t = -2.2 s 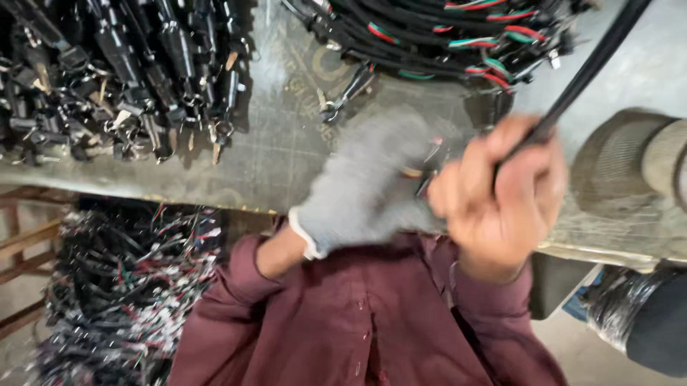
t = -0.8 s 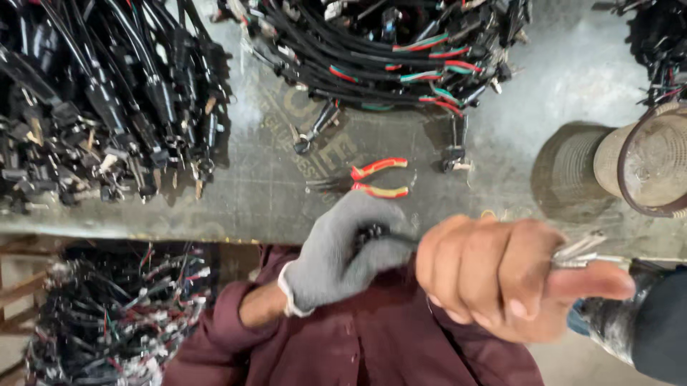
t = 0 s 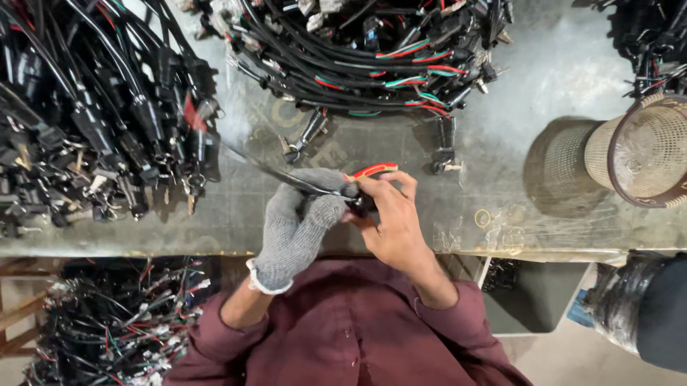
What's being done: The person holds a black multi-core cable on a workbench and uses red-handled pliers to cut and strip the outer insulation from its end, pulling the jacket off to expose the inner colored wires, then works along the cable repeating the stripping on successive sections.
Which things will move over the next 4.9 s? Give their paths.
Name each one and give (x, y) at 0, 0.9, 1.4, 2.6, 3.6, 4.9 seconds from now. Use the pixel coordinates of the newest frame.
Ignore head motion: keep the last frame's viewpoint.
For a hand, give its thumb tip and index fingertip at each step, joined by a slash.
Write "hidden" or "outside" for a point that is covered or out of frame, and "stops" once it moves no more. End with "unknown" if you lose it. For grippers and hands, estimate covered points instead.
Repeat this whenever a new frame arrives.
red and yellow handled pliers: (367, 177) (367, 177) (367, 177) (367, 177) (382, 206) (382, 216)
black cable with key switch: (290, 180) (239, 184) (255, 176) (321, 133) (397, 139) (391, 148)
left hand: (338, 202)/(336, 182) (347, 218)/(320, 161) (348, 216)/(321, 157) (352, 207)/(359, 196) (342, 207)/(354, 178) (338, 231)/(344, 189)
right hand: (354, 219)/(359, 186) (369, 213)/(352, 179) (364, 218)/(355, 185) (354, 203)/(344, 182) (362, 198)/(366, 185) (363, 220)/(382, 205)

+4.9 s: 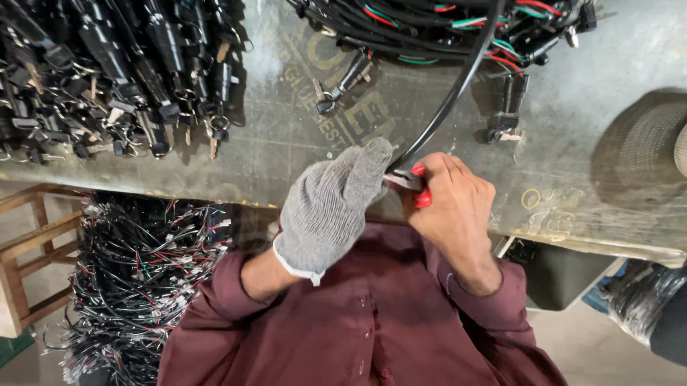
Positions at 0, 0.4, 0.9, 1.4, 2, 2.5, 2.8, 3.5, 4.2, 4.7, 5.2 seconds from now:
red and yellow handled pliers: (419, 184) (407, 182) (407, 188) (413, 130) stops
black cable with key switch: (445, 107) (456, 105) (455, 160) hidden hidden hidden hidden hidden hidden hidden hidden
black cable with key switch: hidden hidden hidden hidden (454, 111) (406, 143) (338, 201) (438, 287) (407, 263) (308, 214) (296, 198)
left hand: (368, 195)/(382, 151) (377, 198)/(379, 134) (366, 215)/(378, 165) (214, 116)/(147, 55) (449, 214)/(459, 137) (369, 171)/(371, 146) (314, 190)/(322, 171) (425, 321)/(420, 278) (358, 314)/(376, 320) (379, 251)/(383, 225) (388, 252)/(388, 207)
right hand: (395, 184)/(420, 171) (391, 182)/(412, 173) (369, 181)/(393, 170) (483, 39)/(493, 7) (474, 135)/(500, 126) (395, 177)/(390, 193) (362, 239)/(363, 223) (652, 321)/(531, 341) (606, 229)/(509, 192) (389, 227)/(402, 197) (400, 228)/(400, 204)

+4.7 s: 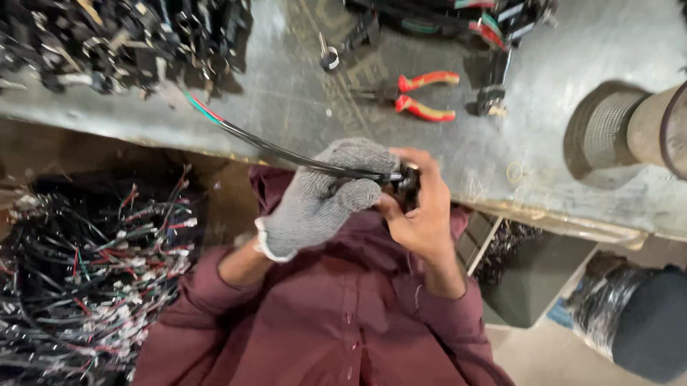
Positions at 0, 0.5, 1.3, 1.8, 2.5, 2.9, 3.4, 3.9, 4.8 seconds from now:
red and yellow handled pliers: (410, 95) (410, 95) (410, 95) (410, 95) (410, 95) (403, 116) (400, 136) (403, 139) (390, 161)
black cable with key switch: (306, 163) (295, 144) (312, 101) (299, 93) (382, 53) (398, 66) (464, 95) (449, 78) (438, 75)
left hand: (383, 194)/(388, 165) (390, 200)/(392, 151) (382, 185)/(389, 137) (377, 174)/(391, 135) (389, 136)/(399, 107) (359, 125)/(372, 105) (364, 156)/(370, 118) (382, 175)/(378, 104) (360, 154)/(371, 98)
right hand: (385, 191)/(399, 157) (395, 192)/(399, 160) (390, 169)/(386, 147) (374, 169)/(355, 151) (394, 145)/(394, 123) (388, 131)/(413, 101) (380, 141)/(396, 129) (387, 150)/(394, 129) (370, 172)/(390, 152)

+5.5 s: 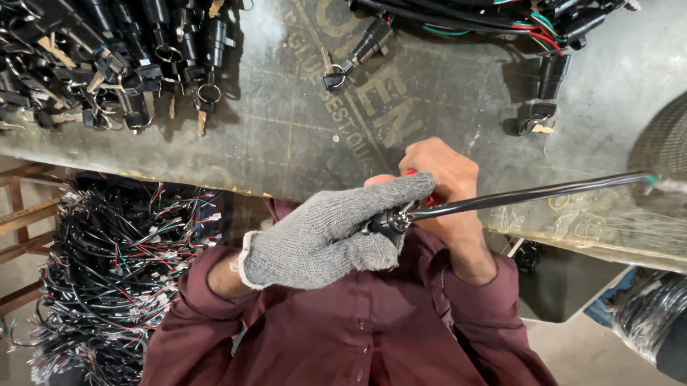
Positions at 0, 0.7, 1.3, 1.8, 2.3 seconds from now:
red and yellow handled pliers: (421, 192) (437, 197) (420, 182) (436, 120) (436, 120)
black cable with key switch: (505, 198) (507, 200) (501, 173) hidden hidden
left hand: (389, 249)/(417, 183) (393, 225)/(434, 192) (408, 241)/(389, 161) (110, 63)/outside (409, 154)/(405, 82)
right hand: (378, 186)/(410, 178) (400, 198)/(422, 177) (395, 180)/(405, 167) (466, 85)/(483, 43) outside

